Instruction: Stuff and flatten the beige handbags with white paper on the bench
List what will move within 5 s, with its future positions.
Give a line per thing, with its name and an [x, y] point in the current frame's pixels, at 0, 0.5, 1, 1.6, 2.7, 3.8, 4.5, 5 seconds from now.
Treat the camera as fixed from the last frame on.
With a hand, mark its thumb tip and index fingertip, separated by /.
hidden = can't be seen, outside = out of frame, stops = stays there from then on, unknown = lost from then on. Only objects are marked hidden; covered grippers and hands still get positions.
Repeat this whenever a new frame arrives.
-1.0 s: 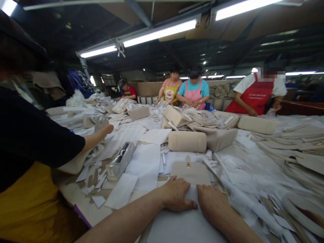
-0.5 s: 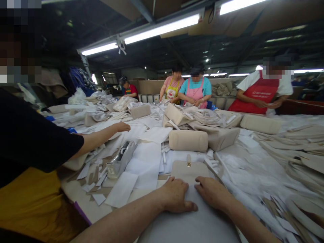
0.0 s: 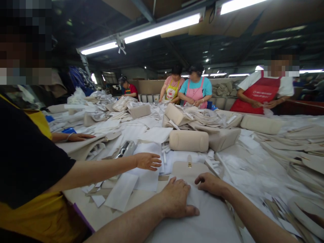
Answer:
white paper sheet: [195, 223] [194, 222] [197, 215] [200, 212] [192, 227] [190, 231] [192, 240] [192, 242]
left hand: [201, 216]/[193, 191] [200, 215]/[191, 195] [201, 217]/[192, 196] [201, 219]/[193, 196] [195, 207]/[187, 192] [191, 205]/[186, 192] [189, 206]/[194, 201] [200, 237]/[195, 207]
right hand: [201, 188]/[196, 185] [200, 191]/[196, 192] [203, 170]/[199, 171] [203, 174]/[200, 175] [197, 195]/[197, 196] [199, 186]/[207, 202] [201, 186]/[209, 203] [203, 193]/[210, 207]

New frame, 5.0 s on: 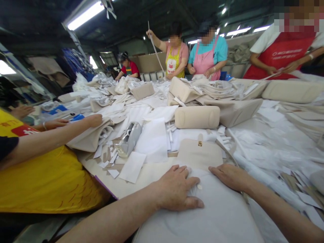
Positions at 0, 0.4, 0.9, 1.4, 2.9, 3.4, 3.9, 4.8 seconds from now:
white paper sheet: [197, 209] [197, 206] [202, 203] [198, 207] [197, 208] [199, 212] [198, 216] [198, 218]
left hand: [205, 208]/[201, 181] [204, 210]/[199, 182] [203, 208]/[201, 181] [202, 207]/[201, 181] [202, 210]/[198, 181] [202, 210]/[198, 181] [201, 210]/[198, 180] [196, 211]/[196, 185]
right hand: [210, 168]/[217, 180] [197, 155]/[201, 160] [189, 161]/[191, 165] [233, 147]/[237, 150] [211, 170]/[204, 172] [206, 163]/[202, 164] [200, 174]/[198, 176] [200, 186]/[201, 186]

